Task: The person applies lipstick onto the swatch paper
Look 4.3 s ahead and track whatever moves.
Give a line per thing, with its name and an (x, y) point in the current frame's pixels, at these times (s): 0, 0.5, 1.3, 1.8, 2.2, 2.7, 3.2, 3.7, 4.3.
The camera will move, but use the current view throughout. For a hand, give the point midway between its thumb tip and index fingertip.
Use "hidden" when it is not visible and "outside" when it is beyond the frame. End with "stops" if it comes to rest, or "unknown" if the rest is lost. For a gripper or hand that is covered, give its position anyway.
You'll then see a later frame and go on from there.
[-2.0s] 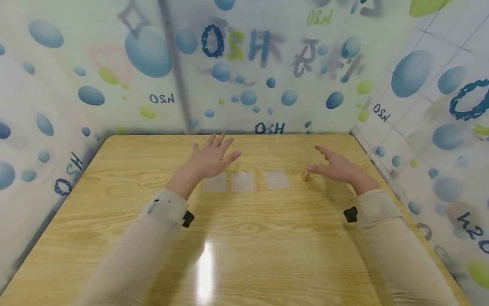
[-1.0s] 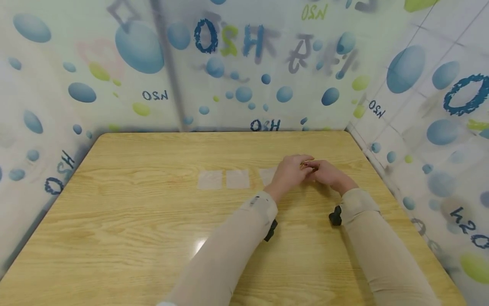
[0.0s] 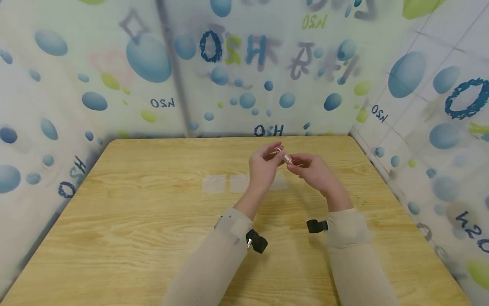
red lipstick in silver tube: (289, 160) (261, 174) (251, 180) (251, 178) (258, 171) stops
clear lipstick cap: (280, 153) (245, 167) (235, 178) (234, 177) (217, 172) (208, 172) (195, 172) (178, 179) (184, 182)
left hand: (280, 146) (244, 161) (236, 178) (235, 176) (218, 171) (209, 167) (194, 170) (182, 173) (181, 179)
right hand: (283, 160) (253, 175) (244, 180) (245, 178) (256, 171) stops

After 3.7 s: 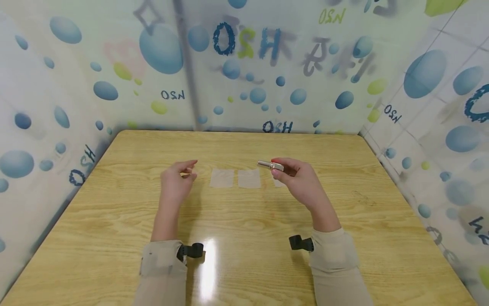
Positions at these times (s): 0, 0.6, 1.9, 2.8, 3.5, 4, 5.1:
red lipstick in silver tube: (271, 165) (272, 166) (258, 167) stops
left hand: (191, 167) (190, 173) (240, 163) (247, 166) (248, 165) (243, 164) (241, 163)
right hand: (268, 166) (268, 167) (255, 169) (253, 171) (252, 170) stops

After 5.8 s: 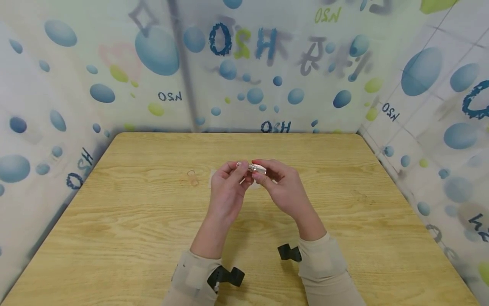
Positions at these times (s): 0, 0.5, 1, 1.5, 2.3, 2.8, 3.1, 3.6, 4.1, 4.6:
red lipstick in silver tube: (255, 168) (253, 168) (252, 167) (252, 168) (264, 157) (284, 162) (292, 165) (293, 169) stops
left hand: (241, 164) (242, 164) (240, 165) (240, 167) (246, 161) (257, 167) (266, 174) (272, 175) stops
right hand: (249, 170) (250, 169) (249, 169) (249, 170) (263, 158) (282, 163) (291, 165) (291, 169) stops

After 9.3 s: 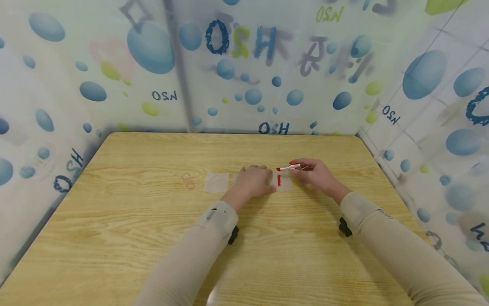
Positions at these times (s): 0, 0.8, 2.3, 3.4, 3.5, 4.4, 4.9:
red lipstick in silver tube: (290, 167) (274, 166) (252, 175) (251, 179) (251, 180) (253, 179) (253, 174)
left hand: (270, 180) (242, 176) unknown
right hand: (287, 167) (272, 166) (248, 173) (248, 178) (248, 179) (249, 178) (249, 173)

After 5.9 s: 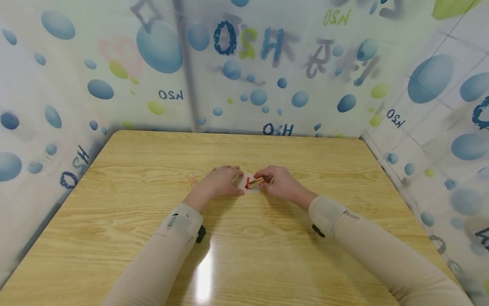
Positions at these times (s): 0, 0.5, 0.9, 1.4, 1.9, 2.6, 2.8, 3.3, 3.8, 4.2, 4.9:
red lipstick in silver tube: (256, 182) (259, 178) (264, 167) (272, 161) (268, 161) (259, 163) (251, 164) (239, 172) (241, 173) stops
white swatch paper square: (250, 184) (250, 184) (250, 184) (260, 183) (258, 186) (258, 186) (258, 186) (258, 186) (258, 186) hidden hidden
left hand: (240, 183) (240, 183) (242, 183) (249, 180) (227, 176) (231, 175) (224, 177) (223, 181) stops
right hand: (253, 181) (255, 178) (262, 167) (268, 161) (265, 161) (255, 162) (248, 163) (236, 171) (238, 172) (238, 174) (237, 176)

